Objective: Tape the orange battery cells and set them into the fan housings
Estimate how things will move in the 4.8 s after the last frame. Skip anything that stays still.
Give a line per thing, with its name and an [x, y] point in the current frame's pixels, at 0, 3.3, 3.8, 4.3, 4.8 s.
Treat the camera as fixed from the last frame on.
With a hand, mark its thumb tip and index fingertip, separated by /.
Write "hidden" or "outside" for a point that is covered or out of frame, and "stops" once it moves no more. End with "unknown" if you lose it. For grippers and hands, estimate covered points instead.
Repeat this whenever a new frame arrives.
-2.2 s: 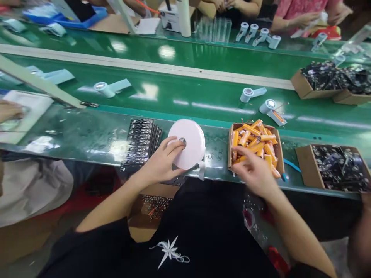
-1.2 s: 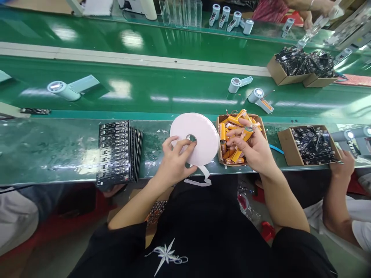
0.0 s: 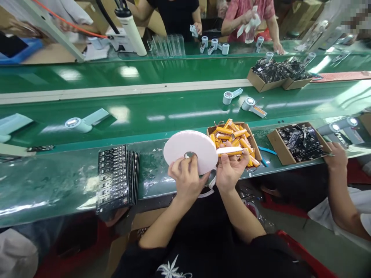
white tape roll: [190, 153] [165, 151] [186, 147] [203, 160] [187, 162]
orange battery cell: [231, 151] hidden [241, 116] stops
light blue fan housing: [86, 122] hidden [234, 113] stops
left hand: [211, 168]/[197, 155] [166, 172]/[170, 155] [184, 172]/[182, 153] [203, 187]/[201, 163] [192, 186]/[189, 167]

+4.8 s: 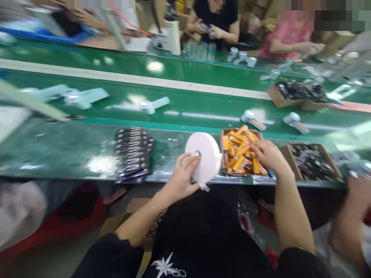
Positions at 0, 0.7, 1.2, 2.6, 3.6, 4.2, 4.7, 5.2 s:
white tape roll: [202, 157] [209, 160] [208, 156] [192, 153] [192, 153] [189, 126] [196, 139] [202, 143]
orange battery cell: hidden [263, 153] [238, 169] [232, 112] [210, 113] [217, 115] stops
orange battery cell: hidden hidden hidden hidden hidden hidden [238, 130] [232, 150]
light blue fan housing: [154, 105] [154, 105] [154, 105] [201, 115] [206, 111] [213, 113] stops
left hand: [201, 180]/[203, 161] [203, 177]/[211, 163] [201, 175]/[211, 160] [196, 118]/[198, 118] [202, 127]/[204, 120] [193, 156]/[192, 134] [195, 160]/[199, 144] [198, 163]/[204, 149]

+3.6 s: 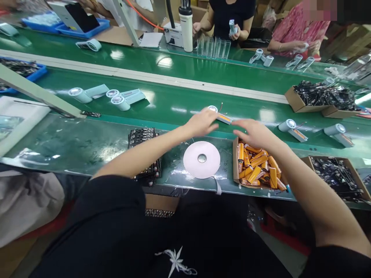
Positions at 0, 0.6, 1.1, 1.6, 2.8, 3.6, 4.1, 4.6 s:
white tape roll: [202, 159] [204, 134] [209, 147] [215, 151] [217, 157] [197, 156] stops
orange battery cell: [224, 118] [240, 128] stops
orange battery cell: hidden hidden [254, 139] [251, 164] [258, 154] [236, 128] [227, 117] [226, 126]
light blue fan housing: [219, 115] [232, 123] stops
light blue fan housing: [128, 100] [128, 100] [128, 100] [128, 100] [128, 100] [176, 108] [222, 121] [226, 123]
left hand: [213, 131]/[215, 124] [205, 164]/[207, 143] [206, 168]/[212, 152] [209, 171]/[217, 157] [230, 179]/[219, 161] [177, 113]/[175, 112] [220, 117]/[222, 118] [224, 114]/[225, 115]
right hand: [233, 133]/[227, 127] [219, 218]/[222, 223] [250, 140]/[249, 135] [242, 164]/[247, 151] [264, 152]/[275, 143] unknown

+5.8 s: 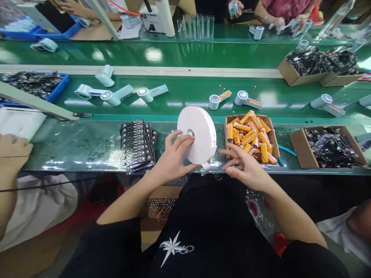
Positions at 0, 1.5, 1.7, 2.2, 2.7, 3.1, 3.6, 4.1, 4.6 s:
white tape roll: [197, 135] [199, 143] [195, 139] [194, 138] [201, 143] [207, 157] [193, 156] stops
orange battery cell: hidden [228, 165] [230, 165] [224, 157] [242, 146] [279, 130] [271, 149] [240, 97] [217, 89]
light blue fan housing: [152, 93] [152, 93] [152, 93] [152, 93] [152, 93] [152, 93] [177, 91] [205, 101] [206, 98]
left hand: [194, 160]/[195, 140] [187, 159]/[205, 150] [186, 158]/[200, 147] [186, 155]/[200, 145] [218, 166]/[206, 148] [211, 176]/[208, 160] [182, 100]/[180, 90] [198, 105]/[202, 106] [207, 106]/[209, 105]
right hand: [221, 170]/[218, 147] [229, 162]/[221, 156] [234, 161]/[224, 155] [224, 165]/[224, 146] [244, 150]/[255, 139] [275, 140]/[285, 132] [265, 156]/[287, 145] [237, 108]/[247, 91] [218, 96]/[218, 85]

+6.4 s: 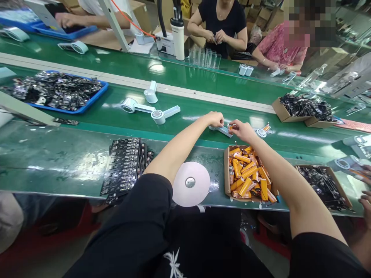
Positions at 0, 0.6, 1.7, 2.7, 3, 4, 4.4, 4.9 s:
white tape roll: [190, 184] [190, 184] [173, 157] [201, 171] [202, 173] [194, 178] stops
orange battery cell: [231, 127] hidden [257, 148] stops
orange battery cell: hidden hidden hidden [242, 198] [252, 190] [283, 211] [241, 129] [232, 132]
light blue fan housing: [223, 129] [228, 130] [251, 145] stops
light blue fan housing: [165, 114] [165, 114] [165, 114] [165, 114] [165, 114] [204, 123] [225, 134] [226, 135]
left hand: [221, 128]/[221, 127] [227, 122]/[227, 119] [188, 181]/[176, 162] [191, 190]/[206, 178] [210, 193]/[208, 175] [203, 125]/[203, 119] [215, 134]/[217, 135] [227, 129]/[227, 129]
right hand: [230, 131]/[228, 125] [223, 130]/[225, 125] [233, 187]/[229, 182] [231, 190]/[230, 175] [244, 179]/[243, 163] [266, 194]/[289, 189] [236, 132]/[239, 121] [230, 135]/[230, 130]

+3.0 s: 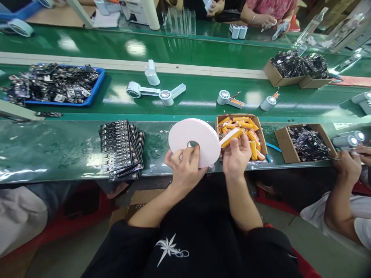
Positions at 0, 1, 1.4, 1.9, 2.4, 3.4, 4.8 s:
white tape roll: [194, 144] [189, 151] [189, 151] [189, 151] [189, 151] [189, 148] [206, 142]
orange battery cell: [231, 137] [252, 144] [225, 95] [221, 103] [223, 107] [244, 93] [244, 93]
light blue fan housing: [172, 95] [191, 95] [213, 104] [215, 105] [218, 106] [238, 94] [238, 94]
left hand: [204, 160]/[199, 144] [192, 100]/[192, 94] [206, 109]/[208, 110] [217, 101]/[217, 102] [221, 96]/[222, 98] [181, 170]/[190, 154] [198, 159]/[208, 147]
right hand: [230, 138]/[232, 127] [249, 145]/[271, 138] [223, 98]/[225, 87] [221, 106]/[219, 101] [223, 110]/[220, 103] [238, 158]/[232, 153] [247, 140]/[254, 142]

